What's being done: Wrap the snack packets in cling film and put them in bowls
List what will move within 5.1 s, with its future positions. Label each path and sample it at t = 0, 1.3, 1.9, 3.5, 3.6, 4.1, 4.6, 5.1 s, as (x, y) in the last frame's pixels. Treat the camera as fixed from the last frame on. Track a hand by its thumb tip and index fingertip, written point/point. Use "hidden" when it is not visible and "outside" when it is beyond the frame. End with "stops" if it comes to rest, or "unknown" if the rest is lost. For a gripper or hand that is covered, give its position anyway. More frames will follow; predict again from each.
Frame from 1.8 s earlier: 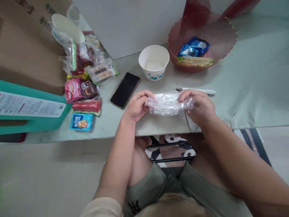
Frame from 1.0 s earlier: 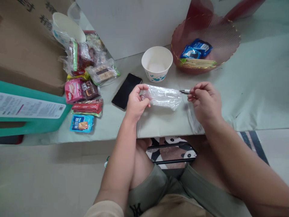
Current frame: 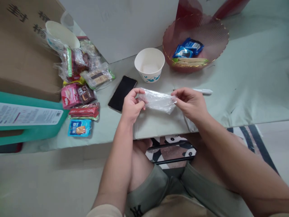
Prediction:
clear cling film sheet: (158, 101) (163, 103) (167, 106) hidden hidden hidden hidden hidden
clear cling film sheet: (98, 76) (98, 76) (98, 76) (90, 70) (108, 74) (151, 96) (163, 94) (148, 89)
green-ended snack bar packets: (100, 78) (100, 78) (100, 78) (92, 70) (112, 78) (149, 97) (162, 97) (146, 92)
white utility knife: (197, 91) (197, 91) (197, 91) (197, 91) (197, 91) (197, 91) (197, 91) (189, 92)
left hand: (144, 104)/(142, 94) (164, 107)/(162, 101) (161, 107)/(161, 101) (116, 94)/(114, 93) (110, 91)/(112, 89) (144, 87)/(137, 80) (165, 108)/(165, 98) (148, 96)/(145, 95)
right hand: (171, 100)/(171, 98) (162, 103)/(162, 100) (163, 110)/(169, 101) (100, 78)/(102, 69) (114, 89)/(119, 80) (153, 105)/(162, 100) (167, 100)/(172, 102) (189, 94)/(189, 93)

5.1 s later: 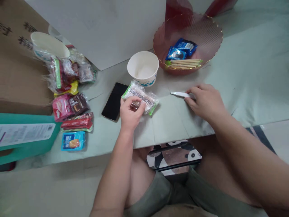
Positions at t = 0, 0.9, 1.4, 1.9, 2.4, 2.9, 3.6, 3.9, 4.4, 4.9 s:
clear cling film sheet: (142, 96) (141, 97) (138, 97) (148, 104) (149, 108) (162, 105) (144, 108) (144, 105) (150, 112) (149, 123)
green-ended snack bar packets: (141, 99) (141, 99) (138, 97) (154, 105) (149, 107) (154, 111) (157, 111) stops
white utility knife: (186, 95) (155, 105) (177, 97) (189, 94) stops
left hand: (143, 103)/(140, 102) (145, 103)/(142, 104) (140, 99)/(135, 100) (136, 99)/(136, 102) (131, 99)/(120, 93) (129, 95)/(127, 100) (120, 95)/(120, 98) (123, 101)/(121, 104) (134, 120)/(138, 108) (124, 124)/(126, 124)
right hand: (186, 97)/(186, 96) (154, 111)/(163, 113) (177, 98)/(178, 97) (169, 108)/(161, 103) (169, 112)/(167, 103) (199, 78)/(191, 79) (166, 113)/(163, 102) (166, 113)/(170, 105) (165, 126)/(172, 127) (176, 124)/(179, 122)

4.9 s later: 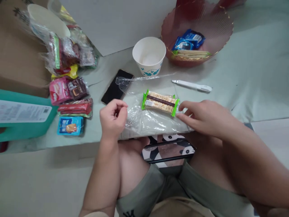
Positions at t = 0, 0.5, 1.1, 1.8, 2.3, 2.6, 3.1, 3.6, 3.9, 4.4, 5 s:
clear cling film sheet: (151, 110) (157, 113) (155, 108) (155, 104) (157, 101) (157, 101) (159, 111) (162, 109) (160, 109) (159, 118) (169, 116)
green-ended snack bar packets: (160, 102) (160, 103) (159, 99) (193, 79) (159, 112) (160, 112) (186, 76) (191, 48) (197, 47) stops
left hand: (125, 109)/(127, 109) (142, 109)/(136, 102) (133, 91)/(135, 99) (130, 92)/(133, 101) (132, 91)/(134, 101) (132, 91)/(134, 101) (131, 92)/(134, 100) (132, 90)/(134, 99) (132, 90)/(134, 98) (134, 95)/(137, 100) (146, 114)/(140, 89)
right hand: (178, 114)/(180, 113) (166, 108)/(163, 100) (161, 107)/(158, 92) (189, 81)/(190, 71) (162, 118)/(154, 103) (163, 118)/(155, 105) (183, 86)/(182, 64) (185, 46)/(187, 39) (192, 83)/(181, 76) (180, 135)/(176, 136) (203, 126)/(193, 124)

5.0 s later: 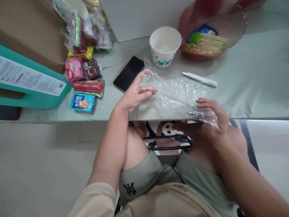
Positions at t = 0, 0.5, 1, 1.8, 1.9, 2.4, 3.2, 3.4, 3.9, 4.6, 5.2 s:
clear cling film sheet: (176, 98) (172, 95) (172, 93) (177, 96) (174, 100) (174, 104) (169, 104) (171, 104) (173, 105) (192, 129) (179, 123)
left hand: (155, 96)/(151, 74) (141, 97)/(139, 86) (145, 104)/(142, 91) (143, 92)/(136, 93) (142, 90)/(136, 92) (141, 95)/(136, 96) (134, 92)/(127, 89) (163, 110)/(165, 99) (146, 119)/(155, 105) (158, 136)/(174, 121) (169, 113)/(172, 114)
right hand: (204, 110)/(195, 110) (205, 104)/(196, 104) (202, 103)/(195, 104) (215, 102)/(207, 104) (215, 101)/(207, 104) (211, 97)/(203, 104) (209, 108)/(215, 94) (178, 115)/(174, 102) (188, 111)/(191, 98) (198, 128)/(198, 128) (193, 123)/(193, 119)

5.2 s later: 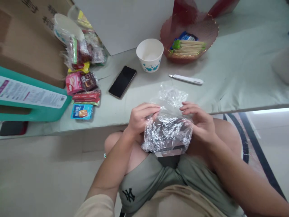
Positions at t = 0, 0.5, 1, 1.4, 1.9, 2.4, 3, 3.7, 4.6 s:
clear cling film sheet: (168, 121) (162, 111) (161, 97) (160, 92) (158, 91) (159, 91) (157, 93) (158, 95) (155, 107)
left hand: (158, 113)/(161, 113) (154, 117)/(156, 112) (156, 108)/(156, 114) (149, 90)/(150, 94) (144, 92)/(144, 94) (151, 101)/(156, 91) (151, 109)/(155, 97) (149, 98)/(148, 103) (142, 87)/(142, 85)
right hand: (180, 119)/(180, 115) (167, 120)/(167, 118) (172, 99)/(173, 104) (173, 88)/(174, 84) (173, 89)/(174, 86) (160, 98)/(157, 88) (166, 105)/(163, 106) (168, 94)/(167, 92) (158, 117)/(155, 115)

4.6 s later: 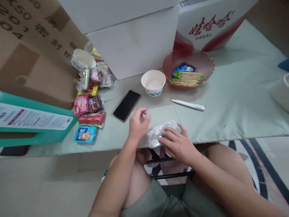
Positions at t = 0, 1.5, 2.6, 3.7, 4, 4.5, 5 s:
clear cling film sheet: (160, 133) (161, 114) hidden hidden hidden hidden hidden
white utility knife: (188, 105) (188, 105) (188, 105) (188, 105) (184, 105) (193, 104) (177, 100)
film-wrapped brown snack packet: (96, 104) (96, 104) (96, 104) (129, 96) (137, 106) (145, 103) (162, 110)
left hand: (148, 115)/(148, 111) (155, 116)/(154, 110) (125, 104)/(124, 104) (117, 103)/(117, 99) (127, 102)/(136, 100) (135, 95)/(146, 95) (162, 112)/(157, 99)
right hand: (164, 145)/(160, 142) (159, 116)/(166, 106) unknown

